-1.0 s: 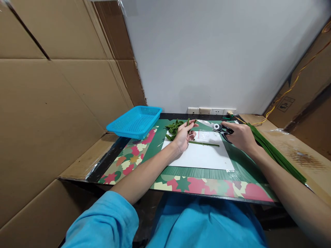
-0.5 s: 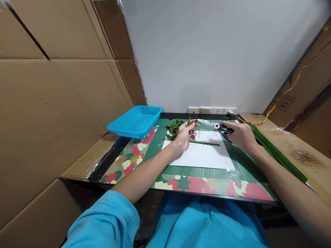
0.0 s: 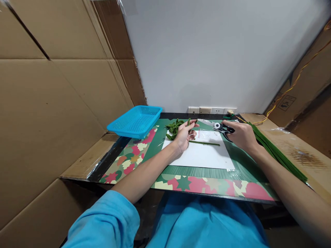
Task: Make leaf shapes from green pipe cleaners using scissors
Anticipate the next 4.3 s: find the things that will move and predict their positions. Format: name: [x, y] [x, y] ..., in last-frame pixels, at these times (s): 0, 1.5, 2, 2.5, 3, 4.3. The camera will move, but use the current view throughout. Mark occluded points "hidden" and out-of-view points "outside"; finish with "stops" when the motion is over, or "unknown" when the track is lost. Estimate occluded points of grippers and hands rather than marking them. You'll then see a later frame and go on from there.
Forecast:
short green pipe cleaner piece: [189, 121] [190, 122] [190, 122] [188, 122] [192, 126] [193, 131]

